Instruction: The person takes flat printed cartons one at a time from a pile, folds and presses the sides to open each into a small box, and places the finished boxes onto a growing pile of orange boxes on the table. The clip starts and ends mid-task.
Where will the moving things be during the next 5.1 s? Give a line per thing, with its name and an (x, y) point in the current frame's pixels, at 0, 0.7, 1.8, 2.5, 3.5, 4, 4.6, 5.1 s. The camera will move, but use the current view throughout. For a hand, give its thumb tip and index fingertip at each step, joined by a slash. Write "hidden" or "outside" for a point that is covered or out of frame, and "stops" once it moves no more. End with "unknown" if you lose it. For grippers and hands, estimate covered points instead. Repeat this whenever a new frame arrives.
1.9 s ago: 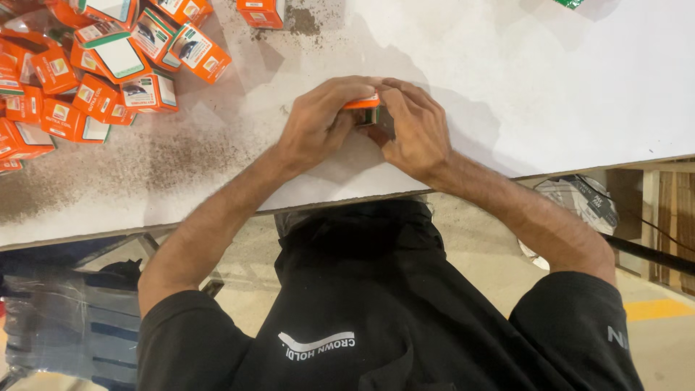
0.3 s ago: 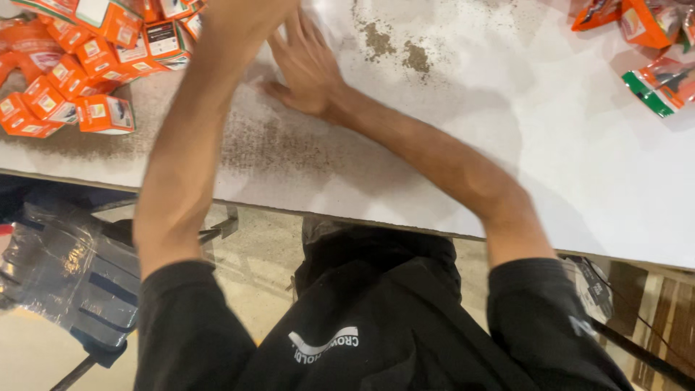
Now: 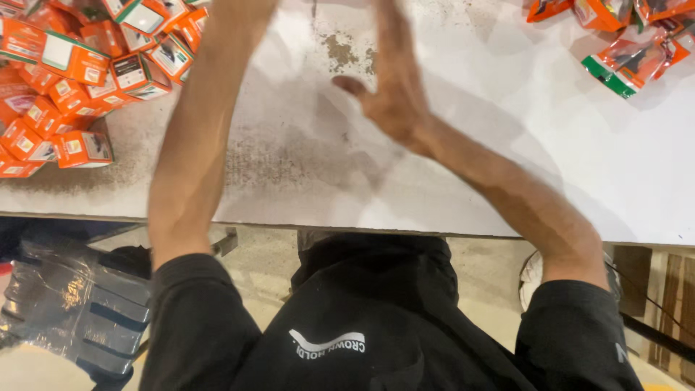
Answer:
orange printed carton: hidden (428, 128) (416, 126) (419, 128) (311, 75) (258, 58) stops
orange printed carton: hidden hidden hidden hidden hidden (505, 73) (493, 97) (482, 105)
orange and green plastic packet: hidden hidden hidden hidden hidden hidden (415, 67) (429, 127)
right hand: (331, 82)/outside (406, 153)/(426, 110) (412, 157)/(427, 114) (415, 157)/(414, 134) (401, 162)/(442, 94) (444, 129)/(459, 81) (423, 149)/(442, 109) (420, 150)/(437, 109)

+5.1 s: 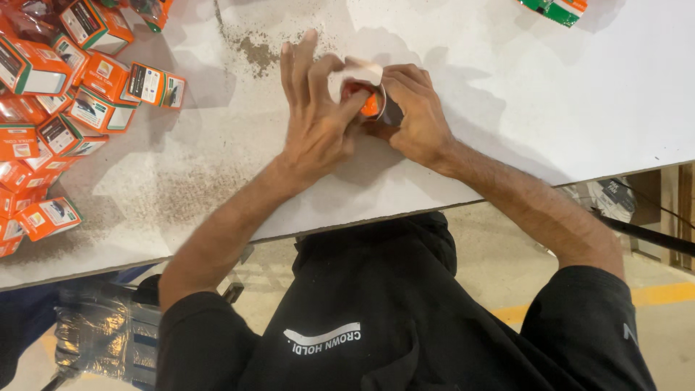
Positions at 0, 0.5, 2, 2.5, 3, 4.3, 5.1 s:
orange printed carton: (367, 98) (358, 98) (196, 71) stops
orange printed carton: hidden hidden hidden (374, 73) (368, 93) (356, 101) (352, 102)
orange and green plastic packet: hidden hidden hidden hidden (267, 14) (337, 127) (355, 104)
left hand: (363, 110)/(364, 101) (351, 89)/(355, 79) (136, 55)/(123, 44) (349, 78)/(359, 59) (262, 23)/outside (347, 152)/(312, 153) (354, 101)/(346, 86)
right hand: (367, 128)/(369, 82) (365, 122)/(369, 86) (340, 135)/(356, 59) (373, 93)/(386, 31) (360, 122)/(366, 76) (361, 127)/(365, 99) (358, 126)/(379, 87)

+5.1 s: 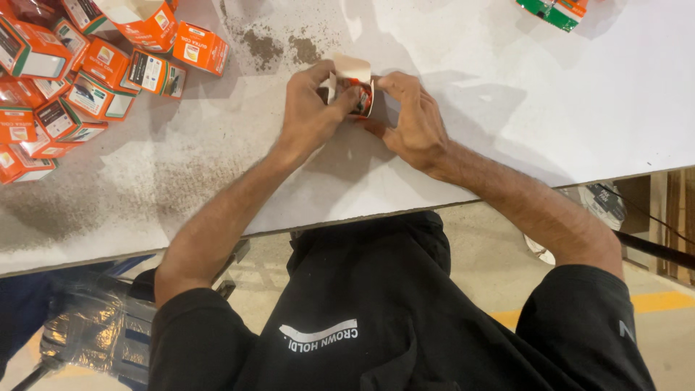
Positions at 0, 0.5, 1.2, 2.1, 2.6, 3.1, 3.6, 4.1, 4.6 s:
orange printed carton: hidden hidden hidden hidden (370, 79) (362, 78) (363, 87) (358, 92) (356, 94)
orange and green plastic packet: hidden hidden hidden hidden hidden (312, 15) (361, 99) (356, 88) (351, 96)
left hand: (355, 94)/(347, 79) (338, 89)/(341, 89) (355, 116)/(351, 107) unknown
right hand: (358, 120)/(381, 80) (369, 117)/(362, 88) (370, 117)/(385, 89) (348, 123)/(360, 66) (368, 84)/(377, 34) (365, 111)/(377, 52) (366, 120)/(374, 81) (364, 118)/(378, 70) (379, 113)/(366, 90)

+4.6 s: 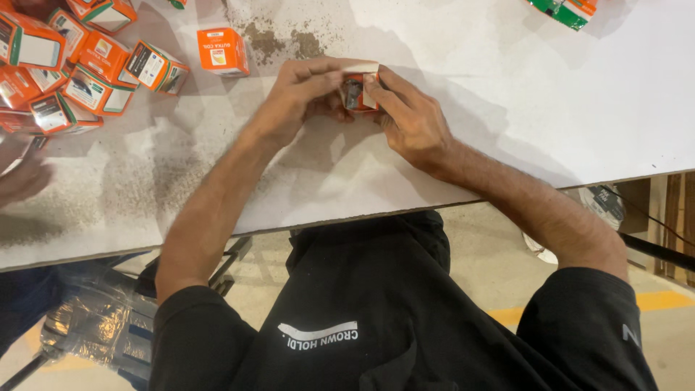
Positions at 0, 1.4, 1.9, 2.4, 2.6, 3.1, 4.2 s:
orange printed carton: (361, 91) (182, 57) (180, 62) stops
orange printed carton: hidden hidden (371, 60) (374, 79) (382, 83) (381, 89) (364, 93)
orange and green plastic packet: hidden hidden hidden outside (342, 96) (374, 89) hidden
left hand: (337, 85)/(357, 74) (206, 60)/(178, 20) (320, 38)/(320, 27) outside (345, 93)/(330, 82) (373, 86)/(365, 90) (363, 128)/(364, 91)
right hand: (383, 111)/(370, 87) (354, 113)/(380, 43) (378, 88)/(390, 33) (364, 114)/(372, 68) (370, 116)/(375, 68) (364, 115)/(367, 69) (371, 109)/(385, 79)

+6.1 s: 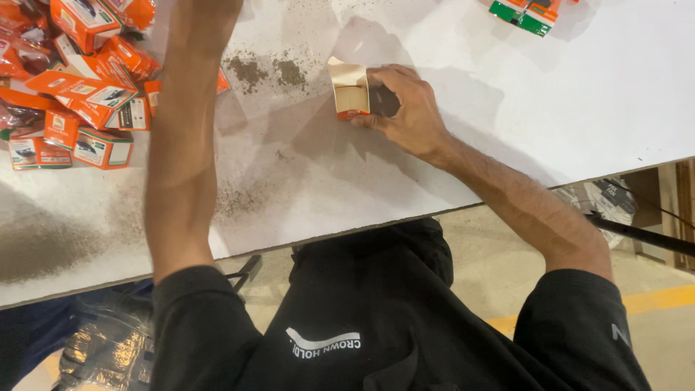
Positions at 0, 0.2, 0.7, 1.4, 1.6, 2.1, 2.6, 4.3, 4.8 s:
orange printed carton: (354, 96) (353, 98) (350, 104) (338, 101) (341, 106) (349, 114) (352, 110) hidden (214, 77)
orange printed carton: hidden hidden hidden hidden hidden hidden hidden (359, 69) (352, 104)
orange and green plastic packet: hidden (196, 14) (346, 105) (339, 100) (338, 107) hidden hidden hidden hidden
right hand: (353, 126)/(363, 79) (354, 128)/(362, 82) (354, 131)/(356, 93) (353, 133)/(351, 100) (353, 130)/(350, 102) (358, 129)/(367, 103) (354, 129)/(376, 105) (362, 101)/(367, 43) (369, 132)/(363, 88)

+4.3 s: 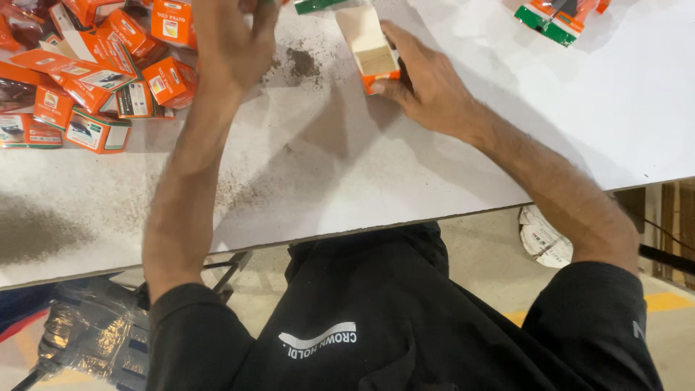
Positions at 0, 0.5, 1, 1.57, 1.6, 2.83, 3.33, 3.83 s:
orange printed carton: (376, 61) (364, 97) (363, 96) (358, 94) (359, 93) (249, 67) (163, 96) (155, 100)
orange printed carton: hidden hidden hidden hidden hidden hidden (272, 50) (354, 94)
orange and green plastic packet: hidden (362, 108) (361, 93) (352, 96) (352, 95) hidden hidden hidden
right hand: (375, 95)/(386, 34) (379, 127)/(377, 81) (369, 126)/(376, 73) (385, 113)/(362, 78) (384, 113)/(362, 77) (343, 100)/(354, 42) (273, 66)/(265, 2) (355, 125)/(361, 76)

